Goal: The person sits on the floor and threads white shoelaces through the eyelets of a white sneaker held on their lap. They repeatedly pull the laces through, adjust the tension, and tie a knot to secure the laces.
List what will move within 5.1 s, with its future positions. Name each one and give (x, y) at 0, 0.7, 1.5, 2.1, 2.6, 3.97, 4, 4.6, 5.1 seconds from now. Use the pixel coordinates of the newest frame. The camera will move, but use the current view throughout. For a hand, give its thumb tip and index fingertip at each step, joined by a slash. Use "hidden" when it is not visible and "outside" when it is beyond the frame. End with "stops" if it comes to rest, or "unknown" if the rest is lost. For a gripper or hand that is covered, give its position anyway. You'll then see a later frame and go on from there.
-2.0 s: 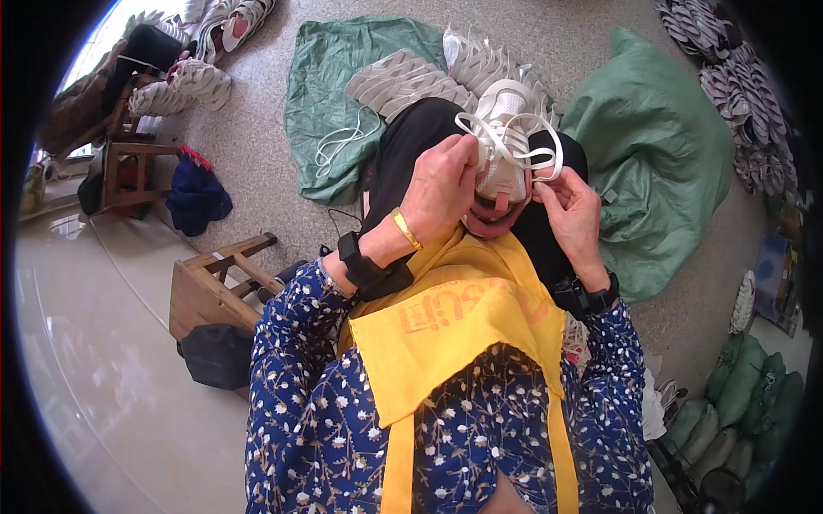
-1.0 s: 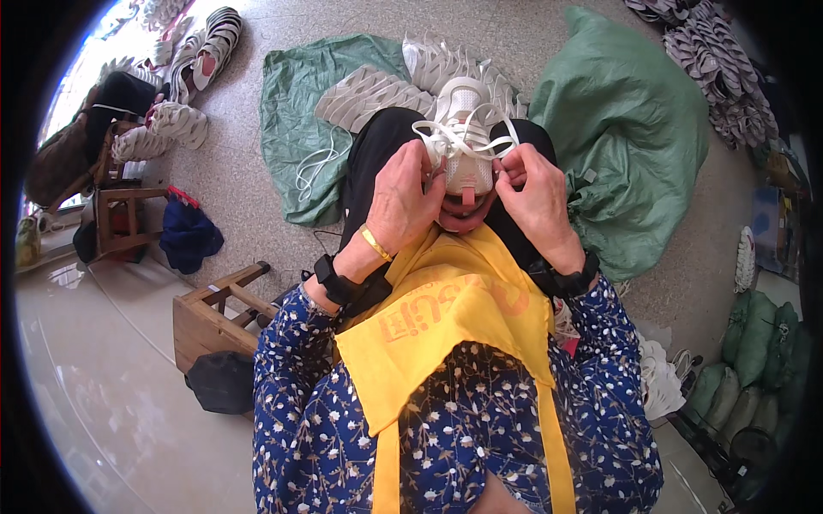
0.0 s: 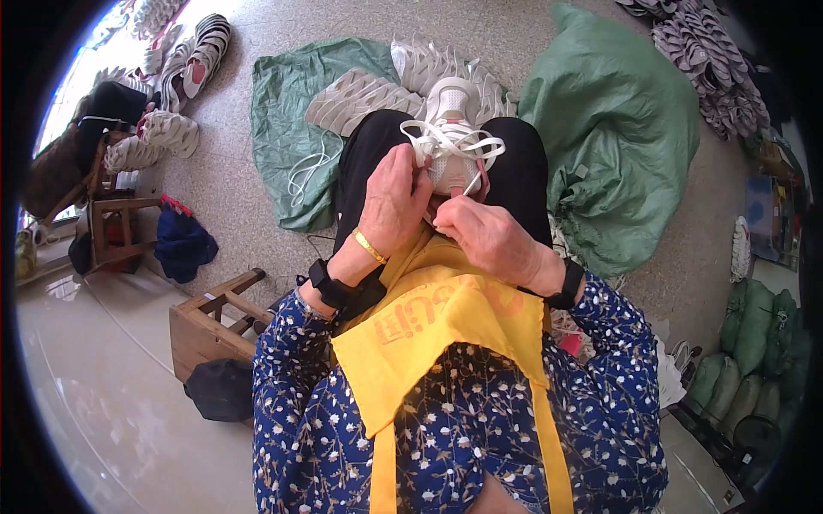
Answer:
white and pink sneaker upper: (453, 152) (446, 147) (455, 152) (450, 142) (407, 132) (381, 46) (395, 55) hidden hidden
white and pink sneaker upper: hidden hidden hidden hidden (453, 146) (634, 131) (631, 131) (462, 142) (456, 140)
white shoelace: (451, 139) (447, 137) (458, 149) (445, 135) (375, 98) hidden hidden hidden hidden
left hand: (424, 170)/(416, 165) (426, 167)/(415, 165) (420, 165)/(407, 170) (449, 223)/(451, 199) (403, 185)/(392, 165) (363, 89)/(354, 62) (379, 109)/(368, 83) (457, 202)/(470, 181) (433, 183)/(425, 161)
right hand: (444, 226)/(449, 221) (452, 178)/(454, 176) (489, 174)/(498, 175) (482, 163)/(490, 154) (472, 205)/(465, 185) (681, 190)/(661, 172) (680, 188)/(661, 171) (494, 204)/(504, 184) (462, 206)/(470, 197)

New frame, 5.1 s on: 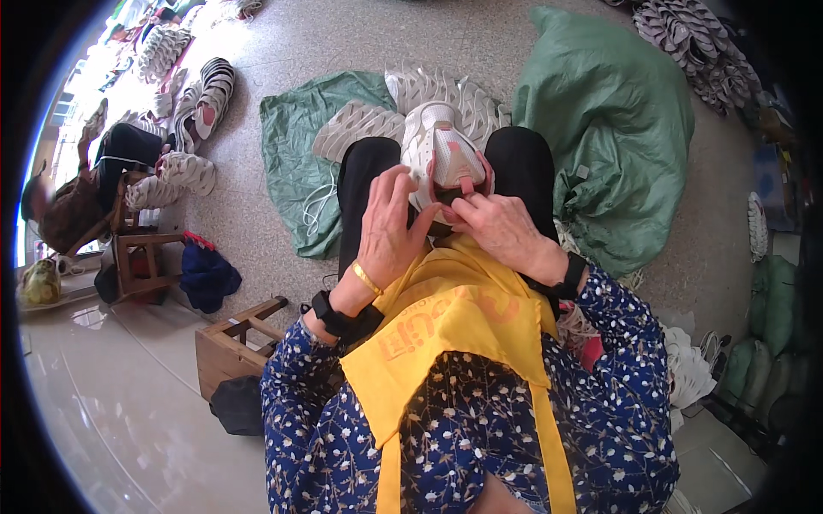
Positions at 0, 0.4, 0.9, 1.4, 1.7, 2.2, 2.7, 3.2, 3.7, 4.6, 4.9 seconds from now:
white shoelace: hidden hidden hidden hidden (559, 276) (617, 235) (525, 193) (537, 165) (551, 174) (554, 196) (461, 186)
left hand: (426, 205)/(415, 185) (424, 203)/(421, 187) (432, 202)/(439, 191) (413, 200)/(420, 189) (417, 200)/(422, 188) (419, 202)/(424, 190) (529, 173)/(527, 177) (437, 150)/(444, 174) (447, 158)/(444, 179) (436, 162)/(419, 152) (425, 170)/(413, 161)
right hand: (459, 225)/(466, 214) (449, 236)/(455, 225) (525, 227)/(521, 220) (553, 287)/(557, 287) (554, 274)/(557, 278) (620, 230)/(615, 236) (532, 197)/(530, 196) (609, 173)/(609, 177) (623, 182)/(621, 184) (474, 166)/(475, 162) (474, 187)/(478, 180)

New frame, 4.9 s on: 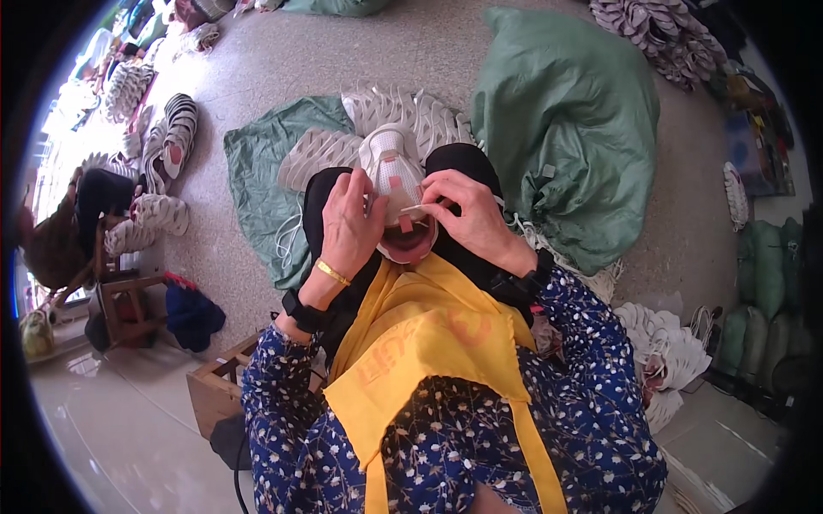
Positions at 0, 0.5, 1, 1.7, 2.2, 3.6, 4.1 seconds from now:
white shoelace: (417, 208) (471, 190) (428, 190) (424, 177) (417, 173) (400, 175) (398, 177)
left hand: (379, 196)/(367, 189) (382, 217)/(371, 208) (388, 202)/(371, 205) (391, 174)/(370, 176) (391, 175)/(368, 178) (392, 177)/(367, 182) (386, 184)/(373, 181)
right hand: (430, 206)/(432, 199) (430, 223)/(433, 219) (429, 190)/(437, 191) (414, 175)/(419, 173) (413, 172)/(418, 169) (402, 173)/(407, 169) (403, 174)/(409, 170)

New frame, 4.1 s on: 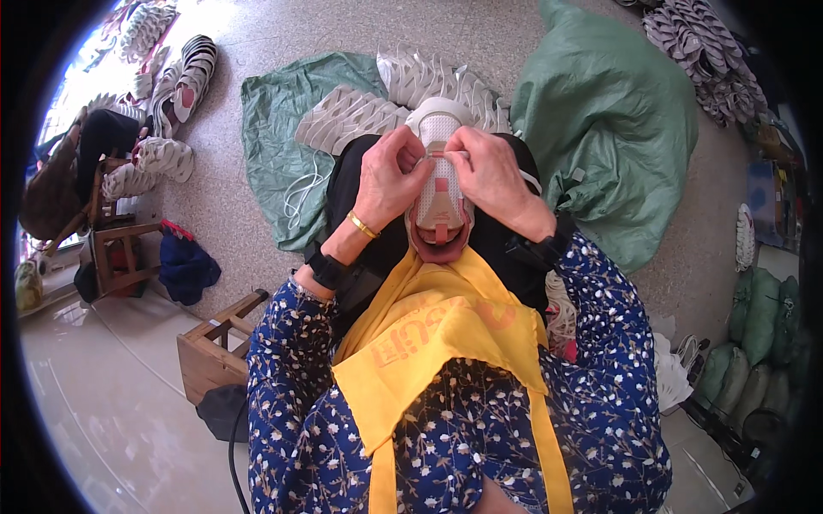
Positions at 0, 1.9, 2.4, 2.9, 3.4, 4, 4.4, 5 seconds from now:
white shoelace: (444, 154) (416, 157) (412, 157) (407, 154) (413, 152) (419, 151) (425, 147) (427, 148)
left hand: (429, 158)/(417, 154) (346, 164)/(347, 158) (336, 171)/(337, 163) (233, 206)/(233, 196) (197, 234)/(193, 223) (172, 243)/(168, 237) stops
right hand: (450, 152)/(456, 149) (475, 148)/(472, 142) (486, 163)/(490, 161) (553, 166)/(552, 164) (610, 193)/(605, 191) (643, 220)/(640, 216) (649, 234)/(649, 229) (655, 240)/(656, 237)

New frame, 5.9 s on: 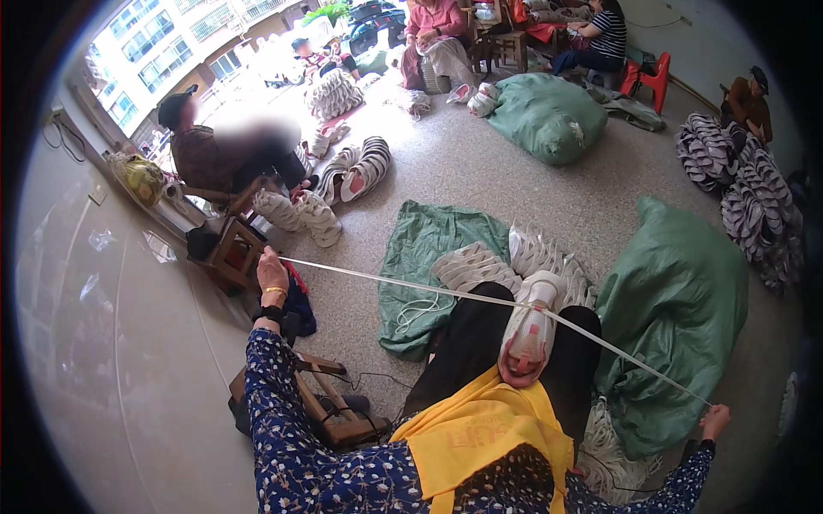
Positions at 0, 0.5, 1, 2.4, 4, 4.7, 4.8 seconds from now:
left hand: (272, 257)/(272, 253) (295, 244)/(292, 244) (423, 331)/(419, 333) (512, 304)/(509, 300) (525, 308)/(522, 304) (520, 300)/(513, 294) (519, 300)/(514, 294)
right hand: (716, 405)/(713, 407) (712, 382)/(708, 387) (647, 380)/(642, 377) (564, 311)/(566, 303) (554, 315)/(560, 314) (550, 307)/(558, 309) (550, 307)/(558, 308)

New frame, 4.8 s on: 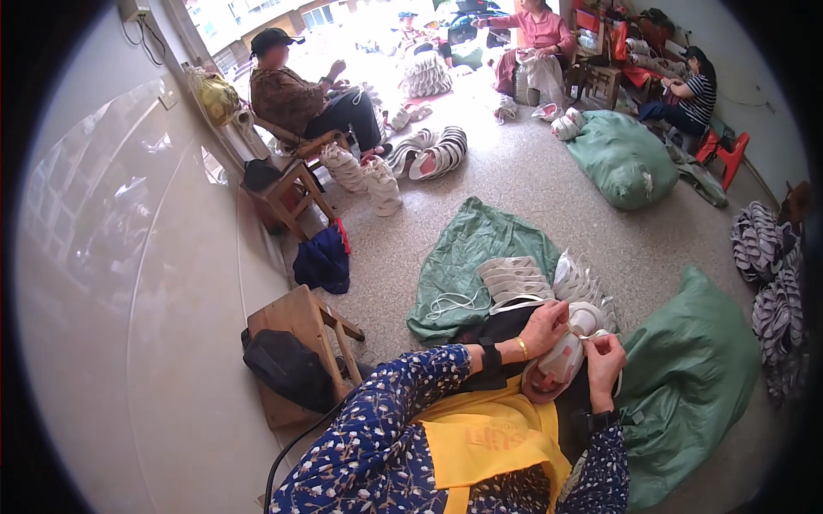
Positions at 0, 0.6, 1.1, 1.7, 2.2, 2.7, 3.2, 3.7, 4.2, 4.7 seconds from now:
white shoelace: (581, 335) (579, 336) (580, 334) (581, 335) (579, 337) (580, 337) (577, 334) (575, 332) (575, 331) (534, 298)
left hand: (565, 325)/(562, 319) (563, 326)/(562, 319) (574, 340)/(569, 318) (579, 341)/(572, 315) (575, 341)/(570, 315) (575, 342)/(570, 315) (576, 338)/(570, 315) (565, 343)/(567, 324) (563, 346)/(566, 328) (556, 340)/(562, 327)
right hand: (587, 339)/(593, 343) (580, 344)/(587, 341) (582, 347)/(586, 339) (586, 348)/(588, 342) (584, 349)/(587, 346) (584, 347)/(588, 345) (581, 346)/(580, 342) (581, 346)/(582, 343) (581, 344)/(582, 342) (568, 337)/(569, 334)

